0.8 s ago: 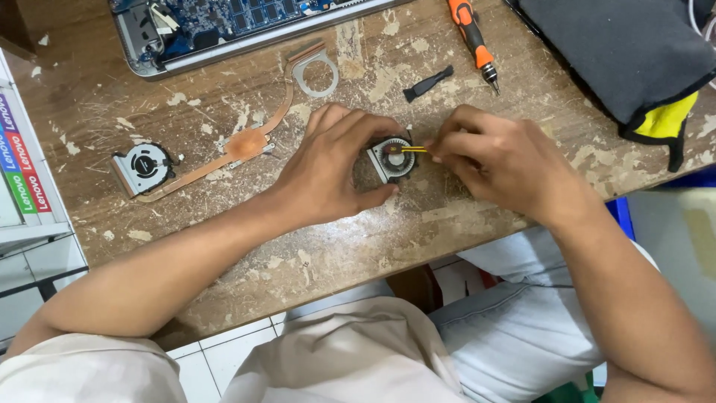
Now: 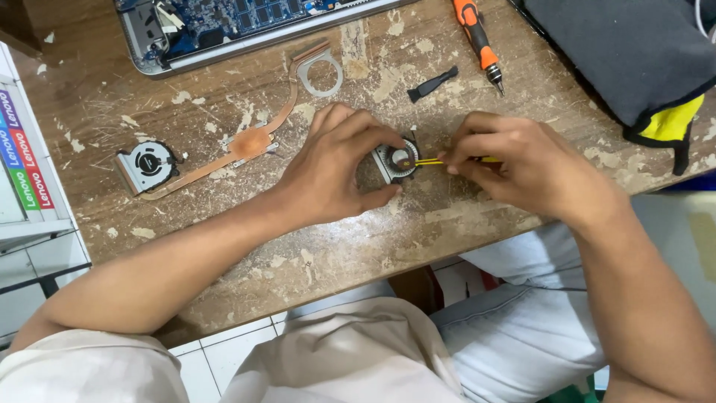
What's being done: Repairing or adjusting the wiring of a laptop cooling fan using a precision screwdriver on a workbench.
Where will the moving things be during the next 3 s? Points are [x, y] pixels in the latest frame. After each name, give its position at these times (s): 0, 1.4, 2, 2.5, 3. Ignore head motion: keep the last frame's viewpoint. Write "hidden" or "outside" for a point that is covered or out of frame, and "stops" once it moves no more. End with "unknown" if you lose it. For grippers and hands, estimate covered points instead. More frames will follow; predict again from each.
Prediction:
small yellow-handled brush: [431, 162] [422, 164] [416, 155] [435, 160] [432, 150]

